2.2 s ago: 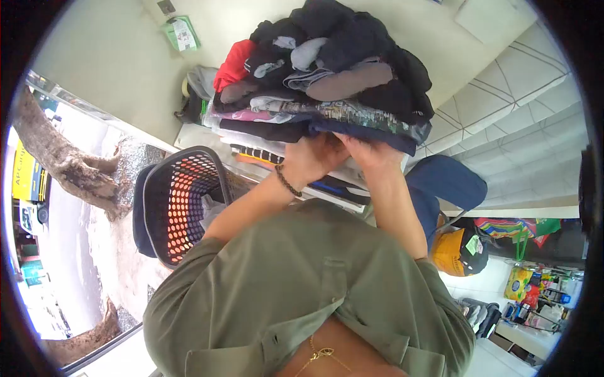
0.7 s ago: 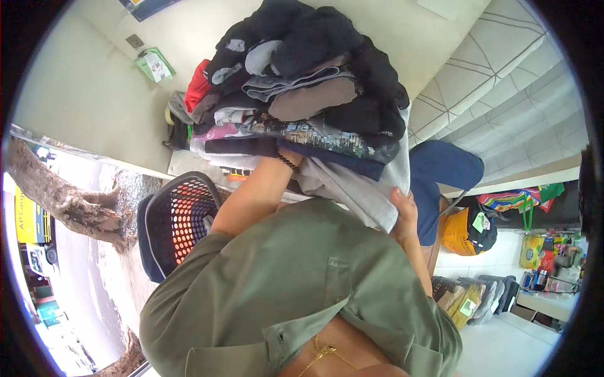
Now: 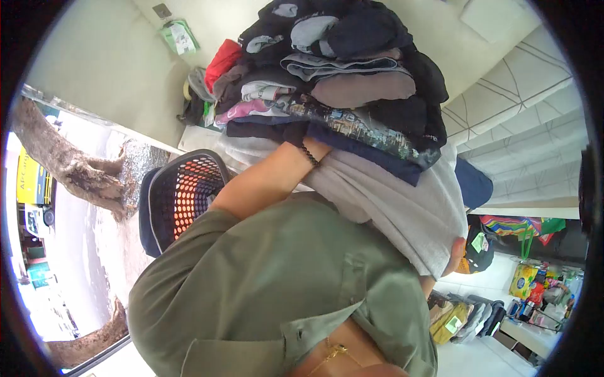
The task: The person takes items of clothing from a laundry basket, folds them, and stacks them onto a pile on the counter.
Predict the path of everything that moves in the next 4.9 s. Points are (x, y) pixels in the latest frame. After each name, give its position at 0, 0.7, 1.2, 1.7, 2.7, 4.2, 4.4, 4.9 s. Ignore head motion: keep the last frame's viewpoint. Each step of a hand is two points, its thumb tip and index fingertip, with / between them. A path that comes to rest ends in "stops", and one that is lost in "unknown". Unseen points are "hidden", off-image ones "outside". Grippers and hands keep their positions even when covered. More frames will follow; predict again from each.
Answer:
light grey garment: (401, 205) (431, 247) (494, 289) (452, 226) (390, 217) stops
red underwear: (222, 62) (222, 62) (222, 62) (222, 62) (222, 62) (216, 111) (206, 104) (181, 22)
right hand: (461, 242)/(451, 213) (479, 235)/(478, 221) (535, 283)/(534, 279) (434, 212)/(444, 206) (400, 166)/(389, 178) (220, 188)/(204, 143) (181, 170)/(165, 101) (251, 150)/outside

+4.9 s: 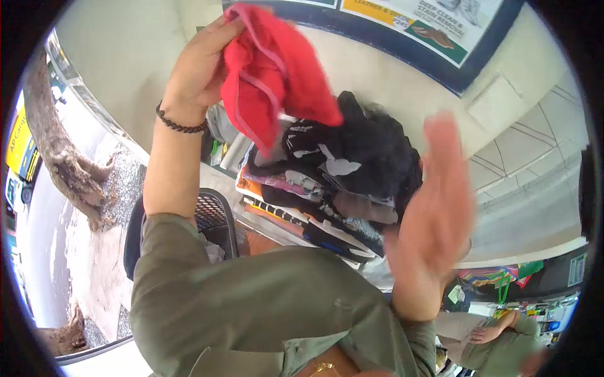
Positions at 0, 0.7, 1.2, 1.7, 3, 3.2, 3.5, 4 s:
light grey garment: (377, 273) (377, 273) (377, 273) (377, 273) (377, 273) (436, 271) outside outside
red underwear: (274, 75) (355, 142) (344, 182) (361, 164) (342, 139) stops
left hand: (235, 21)/(262, 16) (276, 98)/(289, 100) (355, 187)/(373, 150) (374, 169)/(385, 129) (353, 255)/(375, 252) (335, 279)/(353, 272) (340, 337)/(347, 316) outside
right hand: (374, 230)/(436, 131) (424, 163)/(412, 144) (371, 182)/(395, 159) (416, 205)/(422, 191) (376, 276)/(369, 280) (398, 280)/(399, 281) (448, 312)/(448, 307) (362, 367)/(348, 359)

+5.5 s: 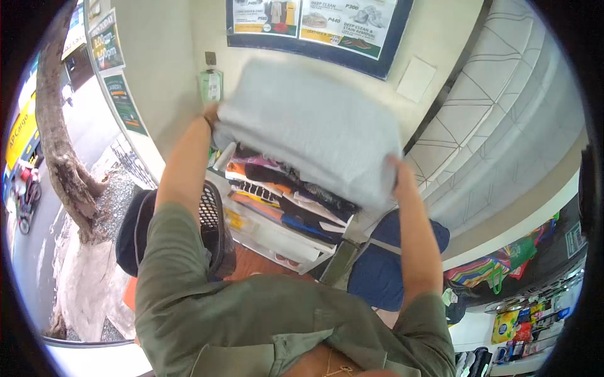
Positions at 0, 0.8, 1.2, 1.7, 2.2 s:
light grey garment: (307, 127) (306, 137) (299, 151) (293, 145) (289, 149)
left hand: (235, 99)/(235, 104) (265, 81)/(262, 70) (297, 116)/(298, 110) (286, 116)/(289, 110) (247, 218)/(237, 201)
right hand: (392, 152)/(388, 154) (382, 113)/(408, 95) (336, 135)/(350, 129) (298, 129)/(304, 113) (307, 127)/(306, 113)

